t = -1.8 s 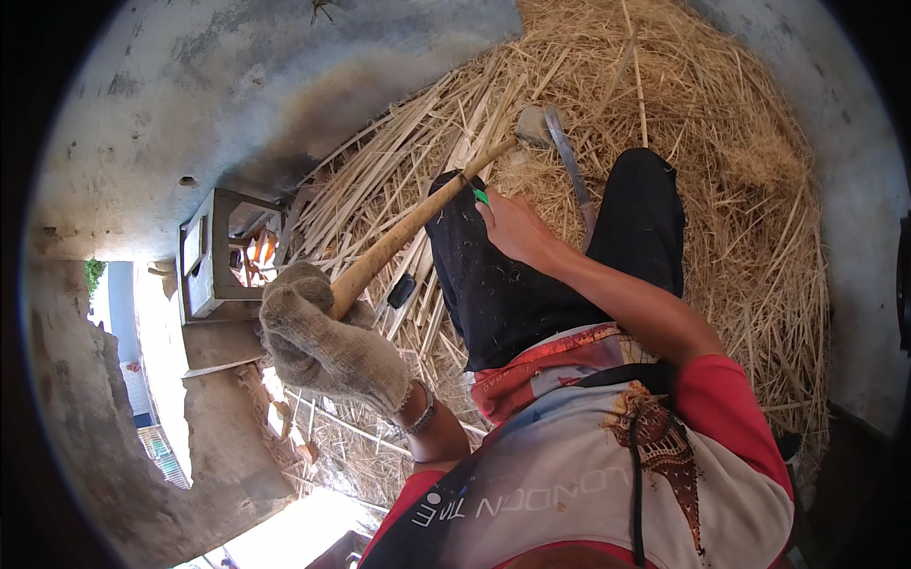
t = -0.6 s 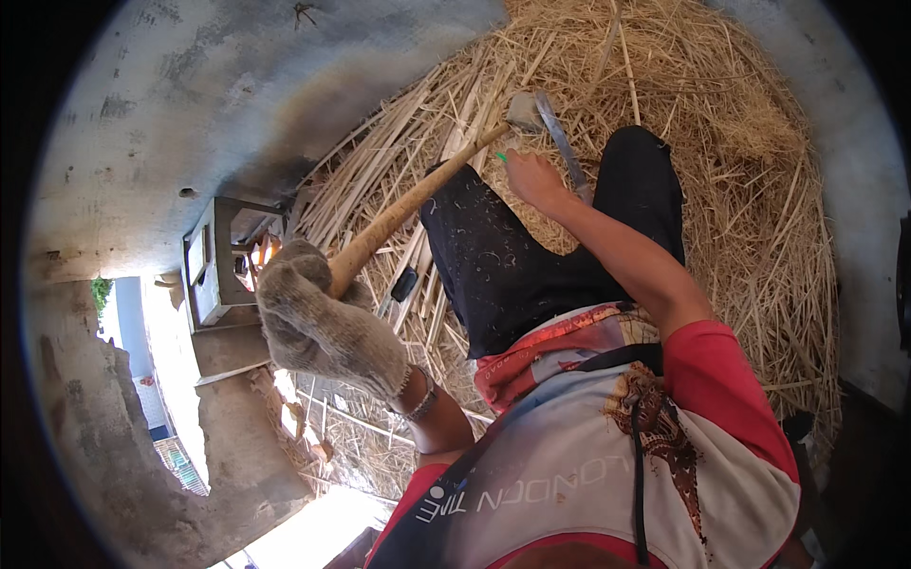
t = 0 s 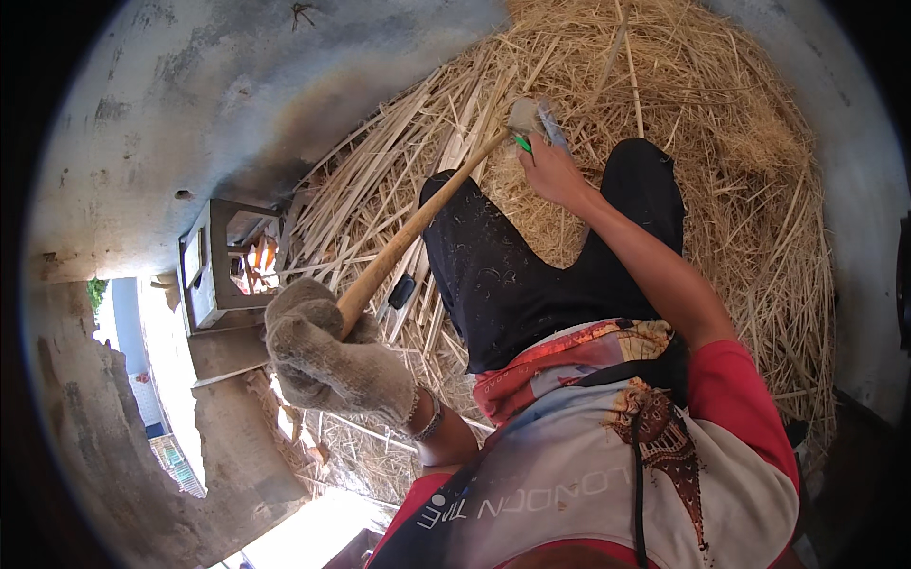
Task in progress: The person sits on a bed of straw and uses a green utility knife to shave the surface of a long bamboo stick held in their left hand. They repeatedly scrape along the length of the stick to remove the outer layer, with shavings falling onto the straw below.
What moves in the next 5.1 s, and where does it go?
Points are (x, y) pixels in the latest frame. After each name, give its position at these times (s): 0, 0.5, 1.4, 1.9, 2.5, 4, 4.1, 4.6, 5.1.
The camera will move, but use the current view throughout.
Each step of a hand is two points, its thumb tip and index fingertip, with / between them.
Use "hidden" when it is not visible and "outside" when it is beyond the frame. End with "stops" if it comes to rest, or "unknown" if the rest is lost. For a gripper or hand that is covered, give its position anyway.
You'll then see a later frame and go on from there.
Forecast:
long bamboo stick: (413, 228) (417, 239) (436, 219) (436, 213) (418, 200) (412, 243) (418, 237) (417, 226) (416, 220)
green utility knife: (521, 142) (457, 214) (466, 195) (502, 176) (504, 135) (502, 174) (544, 164) (511, 164) (547, 162)
left hand: (271, 315)/(330, 314) (280, 303)/(343, 312) (271, 311)/(350, 310) (281, 303)/(347, 300) (271, 250)/(323, 243) (229, 353)/(275, 336) (233, 334)/(289, 332) (209, 346)/(280, 322) (209, 326)/(286, 308)
right hand: (524, 153)/(531, 153) (466, 228)/(482, 226) (481, 198)/(493, 197) (504, 187)/(514, 186) (526, 142)/(519, 130) (514, 185)/(519, 178) (552, 181)/(556, 175) (513, 177)/(519, 172) (543, 166)/(549, 168)

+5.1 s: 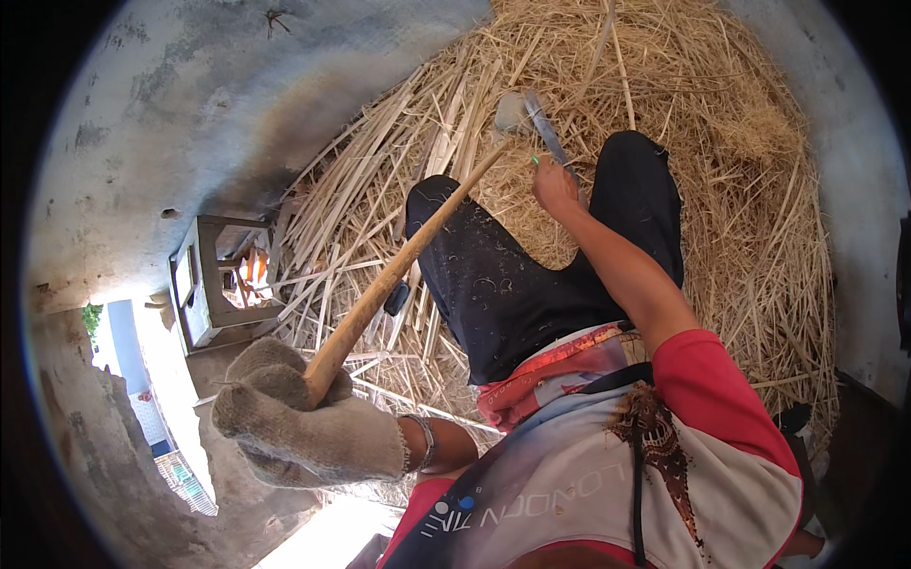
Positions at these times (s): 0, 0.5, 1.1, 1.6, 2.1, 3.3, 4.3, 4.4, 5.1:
long bamboo stick: (404, 257) (404, 268) (414, 300) (427, 299) (443, 314) (438, 286) (455, 314) (455, 325) (475, 304)
green utility knife: (535, 162) (458, 236) (451, 254) (521, 190) (477, 269) (473, 235) (481, 237) (466, 251) (496, 268)
left hand: (207, 395)/(281, 358) (228, 402)/(281, 369) (262, 393)/(297, 369) (257, 396)/(341, 386) (326, 395)/(353, 375) (271, 358)/(330, 357) (317, 383)/(347, 364) (308, 393)/(353, 370) (337, 396)/(375, 355)
right hand: (531, 167)/(537, 168) (462, 245)/(473, 240) (457, 270)/(464, 258) (524, 203)/(533, 199) (481, 286)/(494, 278) (477, 248)/(491, 243) (482, 250)/(498, 245) (477, 245)/(494, 242) (498, 289)/(512, 287)

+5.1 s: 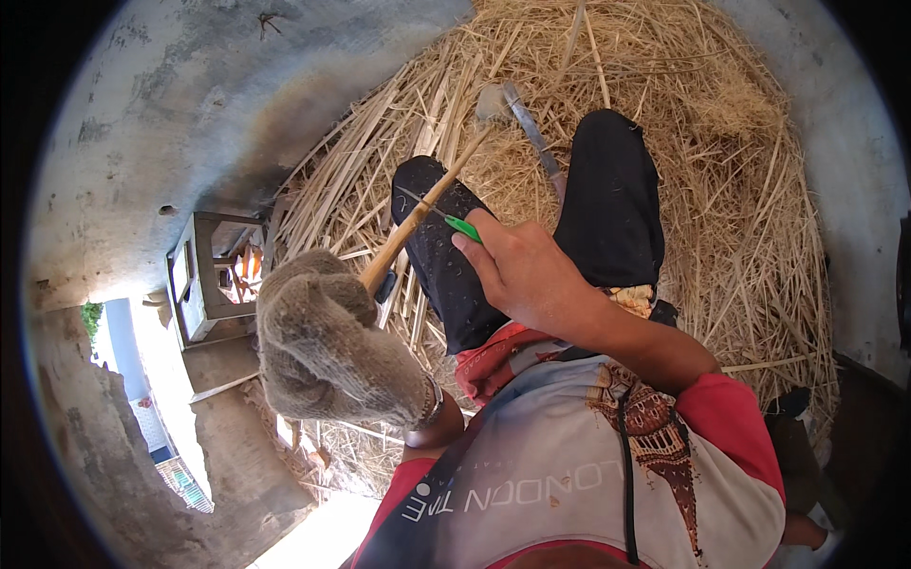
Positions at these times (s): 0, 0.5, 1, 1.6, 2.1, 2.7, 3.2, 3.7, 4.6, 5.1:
long bamboo stick: (414, 219) (403, 222) (413, 247) (425, 245) (418, 220) (428, 236) (414, 230) (398, 215) (371, 211) (356, 223)
green utility knife: (460, 225) (434, 212) (450, 221) (468, 196) (505, 172) (491, 177) (503, 170) (538, 154) (534, 141) (424, 202)
left hand: (279, 285)/(328, 276) (237, 278)/(292, 260) (298, 280)/(342, 276) (296, 302)/(349, 297) (261, 273)/(328, 271) (311, 288)/(345, 286) (282, 298)/(327, 285) (243, 280)/(302, 275) (218, 281)/(282, 287) (218, 287)/(274, 287)
right hand: (461, 243)/(478, 245) (440, 229)/(454, 225) (454, 240)/(471, 230) (476, 216)/(487, 215) (511, 189)/(516, 186) (487, 196)/(496, 191) (505, 178)/(515, 178) (532, 164)/(539, 159) (525, 155)/(530, 150) (435, 209)/(449, 206)

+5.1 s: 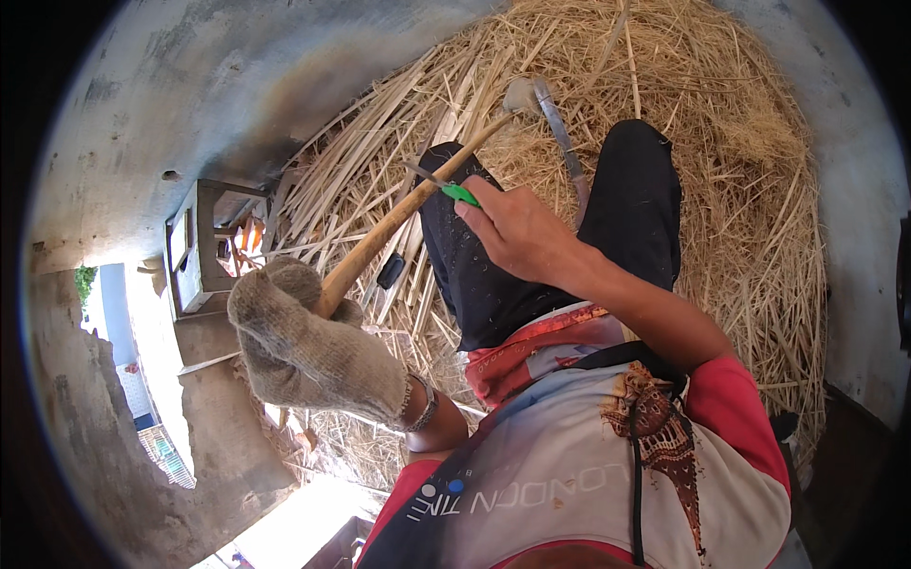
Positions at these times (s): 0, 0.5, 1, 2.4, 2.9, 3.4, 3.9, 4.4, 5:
long bamboo stick: (403, 211) (422, 217) (417, 218) (414, 212) (412, 211) (412, 210) (417, 203) (435, 191) (425, 201)
green utility knife: (457, 192) (496, 172) (443, 206) (461, 201) (474, 177) (502, 163) (552, 145) (535, 143) (456, 189)
left hand: (235, 272)/(298, 274) (274, 267)/(318, 261) (261, 264)/(308, 260) (241, 262)/(302, 263) (228, 272)/(288, 249) (236, 276)/(297, 268) (230, 282)/(285, 277) (235, 269)/(308, 264) (248, 290)/(319, 279)
right hand: (468, 201)/(482, 199) (490, 186)/(504, 185) (457, 211)/(471, 209) (472, 204)/(486, 203) (470, 187)/(483, 187) (504, 177)/(513, 178) (549, 152)/(557, 154) (535, 153)/(542, 149) (463, 195)/(474, 192)

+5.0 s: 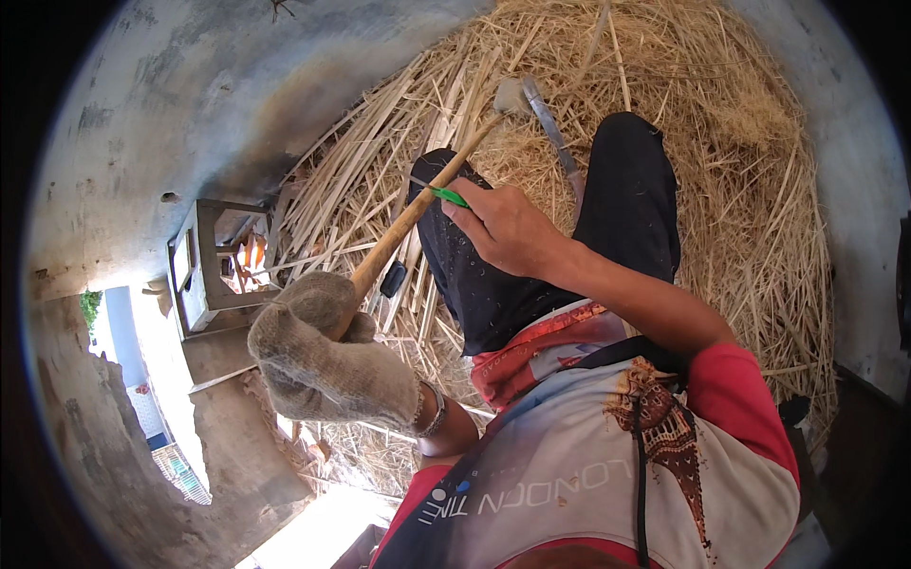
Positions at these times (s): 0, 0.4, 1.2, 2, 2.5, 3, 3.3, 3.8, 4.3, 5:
long bamboo stick: (411, 213) (414, 227) (418, 221) (406, 215) (399, 224) (404, 219) (400, 209) (398, 220) (408, 231) (394, 234)
green utility knife: (448, 196) (456, 202) (473, 174) (477, 162) (516, 151) (483, 162) (548, 138) (451, 215) (474, 199) (453, 207)
left hand: (246, 311)/(315, 295) (271, 316)/(327, 298) (259, 306)/(315, 295) (246, 295)/(292, 283) (246, 316)/(307, 305) (250, 323)/(317, 313) (241, 316)/(313, 305) (256, 332)/(324, 315) (295, 332)/(315, 338) (263, 329)/(311, 319)
right hand: (455, 202)/(467, 198) (467, 211)/(479, 209) (474, 181)/(486, 178) (479, 184)/(490, 179) (524, 158)/(531, 158) (480, 172)/(495, 171) (545, 148)/(554, 144) (453, 219)/(464, 216) (473, 216)/(484, 211) (458, 221)/(473, 218)

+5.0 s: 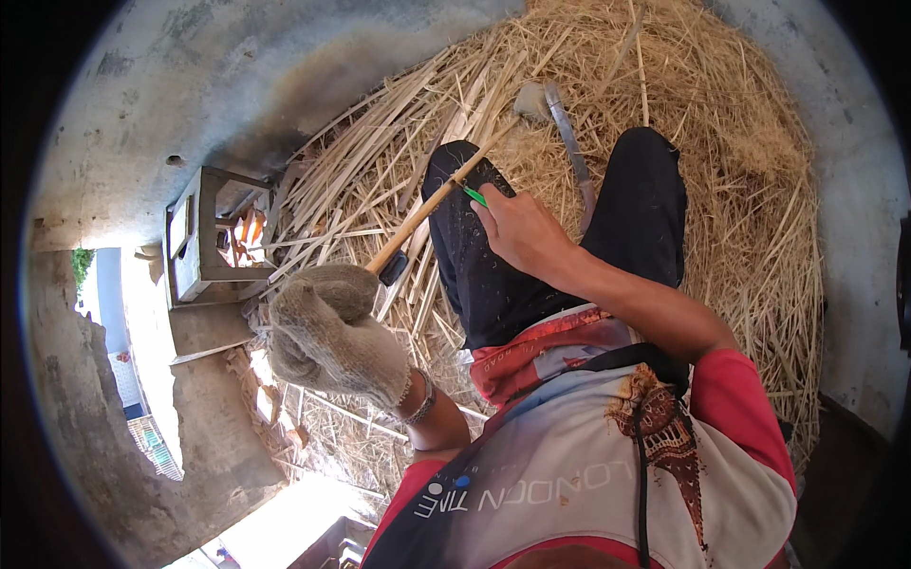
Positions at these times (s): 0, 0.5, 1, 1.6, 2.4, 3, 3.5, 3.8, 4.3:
long bamboo stick: (428, 206) (444, 208) (438, 189) (430, 192) (453, 196) (456, 193) (442, 203) (441, 199) (467, 184)
green utility knife: (474, 195) (474, 208) (501, 164) (506, 157) (486, 189) (486, 182) (458, 214) (459, 204) (508, 162)
left hand: (275, 289)/(326, 286) (293, 298)/(343, 294) (256, 284)/(337, 286) (260, 275)/(300, 276) (283, 275)/(361, 276) (276, 264)/(354, 272) (275, 267)/(340, 274) (274, 268)/(336, 272) (280, 259)/(350, 264)
right hand: (478, 209)/(492, 208) (481, 208)/(494, 204) (494, 177)/(506, 177) (524, 177)/(532, 175) (489, 206)/(503, 204) (483, 195)/(495, 193) (468, 215)/(485, 212) (468, 211)/(482, 207) (500, 175)/(511, 174)

